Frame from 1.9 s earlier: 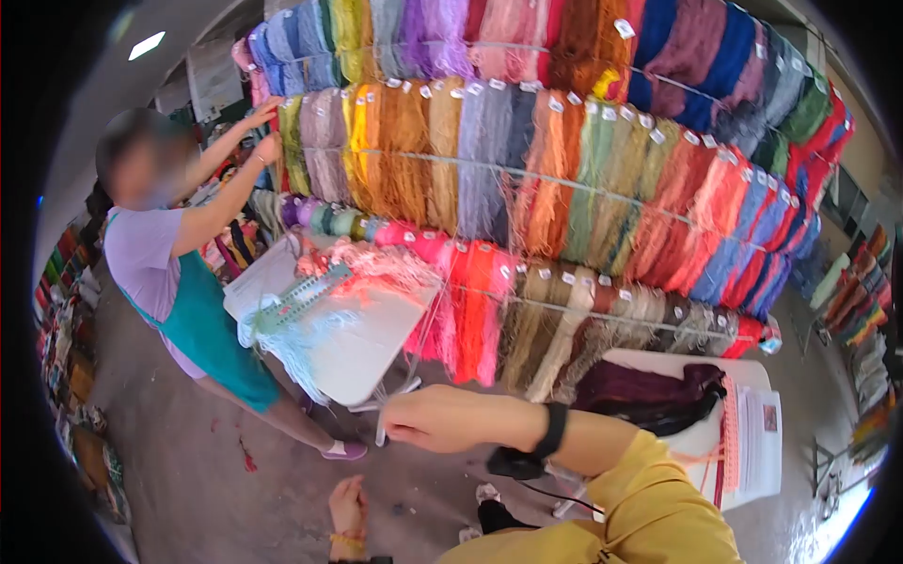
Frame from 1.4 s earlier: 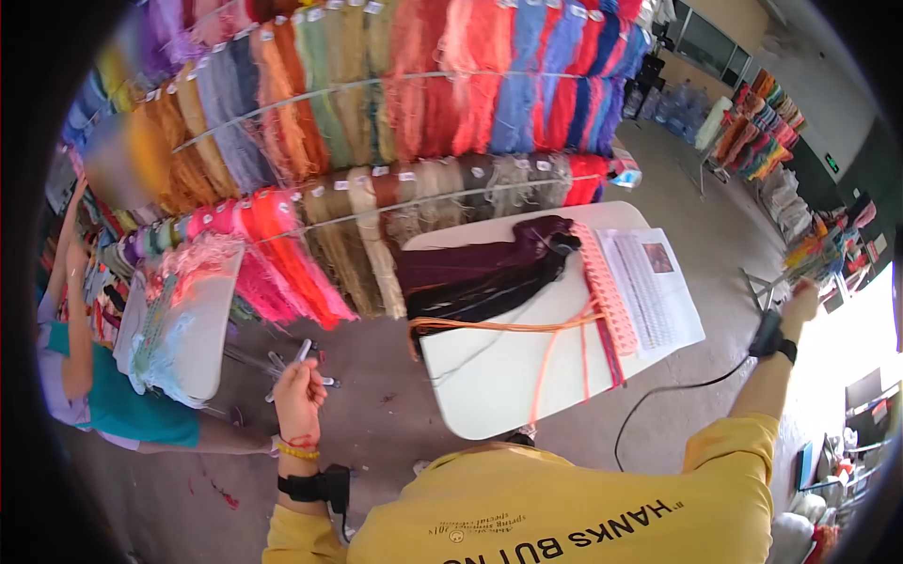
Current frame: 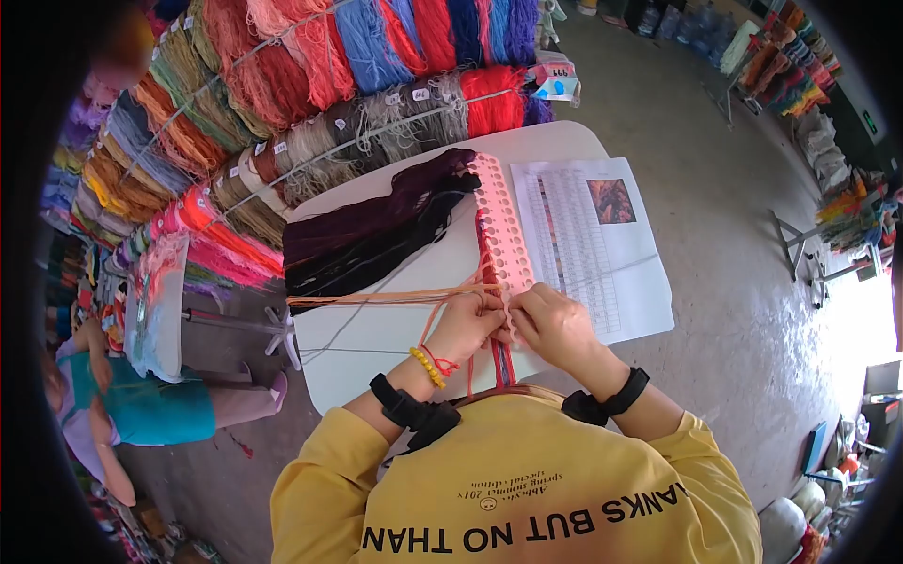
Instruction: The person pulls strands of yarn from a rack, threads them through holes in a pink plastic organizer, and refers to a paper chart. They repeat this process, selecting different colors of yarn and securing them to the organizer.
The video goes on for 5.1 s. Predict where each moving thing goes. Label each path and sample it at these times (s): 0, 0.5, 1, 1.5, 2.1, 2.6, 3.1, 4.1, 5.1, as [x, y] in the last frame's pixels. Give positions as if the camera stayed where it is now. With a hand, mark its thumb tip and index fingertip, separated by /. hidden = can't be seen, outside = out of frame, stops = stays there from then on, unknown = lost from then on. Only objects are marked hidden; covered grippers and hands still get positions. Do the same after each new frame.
gray-blue yarn strand: [543, 289] [528, 302] [348, 314] [405, 303] [606, 228] [565, 277] [566, 278] [556, 280] [415, 305]
left hand: [504, 314]/[508, 313] [498, 311]/[513, 309] [202, 312]/[209, 309] [447, 350]/[427, 261] [416, 288]/[432, 290] [494, 299]/[499, 297] [502, 300]/[509, 296] [482, 304]/[486, 305] [496, 325]/[496, 333]
right hand: [519, 312]/[523, 309] [520, 317]/[522, 311] [514, 323]/[516, 306] [423, 326]/[422, 311] [842, 223]/[835, 224] [521, 295]/[522, 290] [523, 298]/[524, 292] [520, 308]/[523, 298] [562, 310]/[556, 290]

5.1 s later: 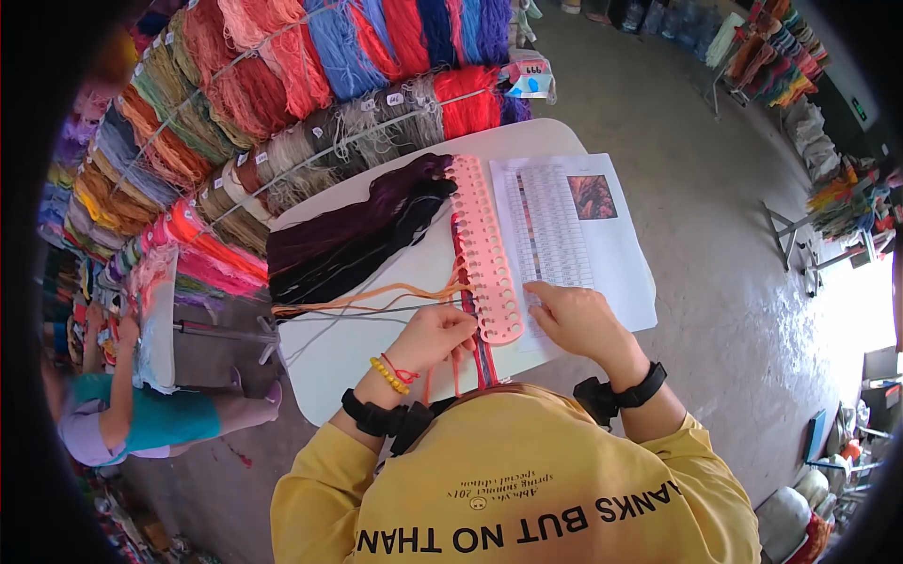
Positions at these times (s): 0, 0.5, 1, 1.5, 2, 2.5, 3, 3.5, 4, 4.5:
gray-blue yarn strand: [395, 309] [387, 310] [356, 321] stops
gray-blue yarn strand: hidden hidden hidden hidden hidden [120, 156] [123, 179] [153, 318] [242, 366] [601, 339]
left hand: [474, 326]/[475, 334] [479, 324]/[477, 334] [422, 320]/[427, 319] [152, 270]/[157, 264] [104, 165]/[106, 163] [109, 141]/[111, 141] [121, 177]/[121, 179] [164, 354]/[166, 346] [247, 376]/[248, 372] [420, 345]/[432, 342]
right hand: [539, 309]/[534, 288] [547, 294]/[550, 260] [548, 293]/[555, 258] [360, 290]/[359, 271] [266, 346]/[266, 320] [241, 344]/[247, 325] [223, 342]/[223, 325] [158, 338]/[148, 328] [248, 409]/[263, 414] [843, 350]/[844, 336]

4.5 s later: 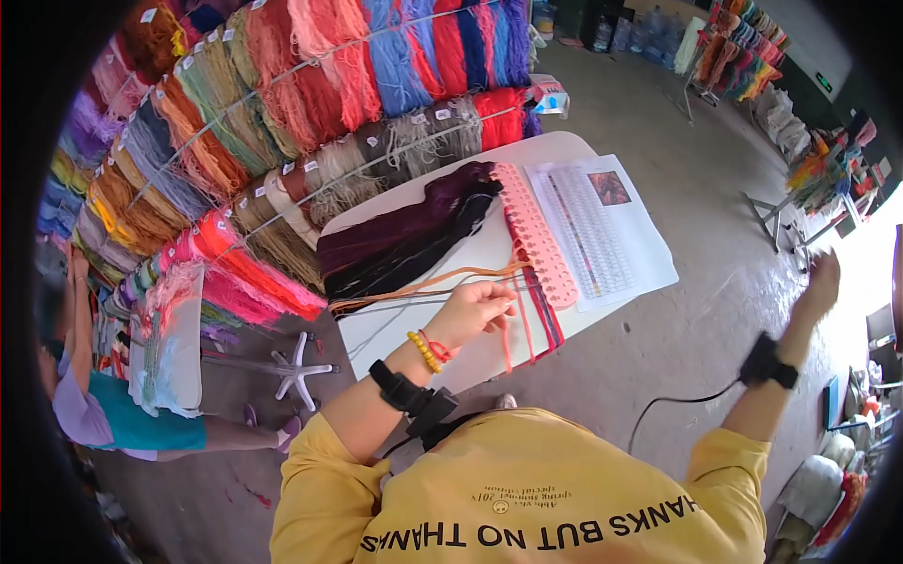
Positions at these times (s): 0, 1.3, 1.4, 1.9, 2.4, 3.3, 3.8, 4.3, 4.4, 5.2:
pink plastic yarn organizer: [536, 234] [534, 236] [534, 236] [532, 233] [463, 249] [522, 246] [531, 248] [527, 232] stops
gray-blue yarn strand: [649, 274] [548, 294] [546, 290] [495, 287] [390, 302] [379, 304] [419, 319] [420, 319] [419, 319] [428, 308]
left hand: [507, 303]/[514, 302] [530, 278]/[544, 276] [536, 274]/[553, 266] [454, 274]/[459, 281] [375, 287]/[381, 295] [238, 277]/[242, 296] [338, 305]/[338, 316] [319, 304]/[325, 311] [312, 307]/[317, 313] [229, 336]/[230, 334]
right hand: [827, 255]/[825, 248] [570, 291]/[567, 286] [570, 288]/[568, 283] [570, 296]/[563, 278] [542, 303]/[535, 288] [505, 313]/[501, 266] [549, 289]/[547, 265] [584, 265]/[593, 241] [583, 265]/[591, 240] [476, 283]/[492, 257]

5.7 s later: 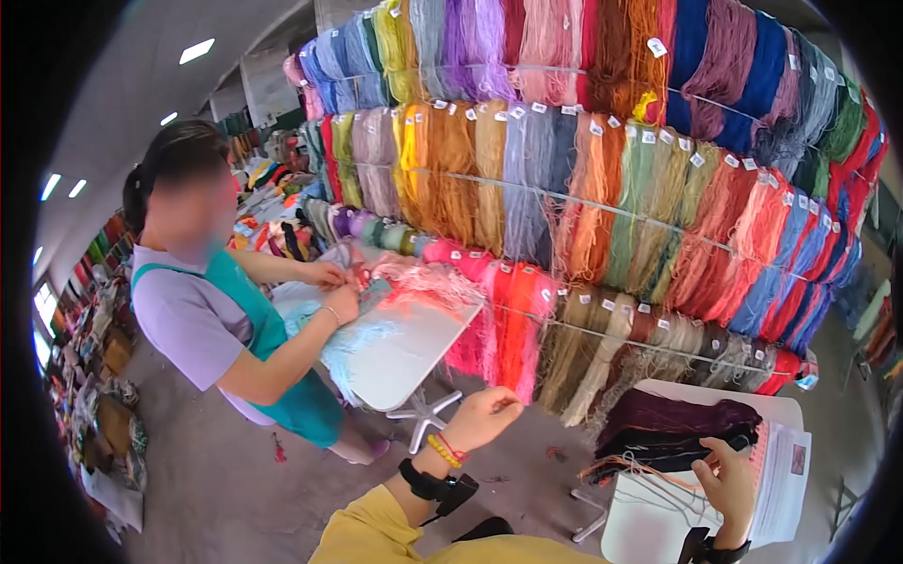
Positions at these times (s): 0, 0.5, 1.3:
left hand: [520, 407]/[518, 403] [496, 201]/[498, 196] [445, 128]/[440, 123]
right hand: [698, 467]/[708, 444] [629, 409]/[636, 384] [530, 312]/[532, 293]

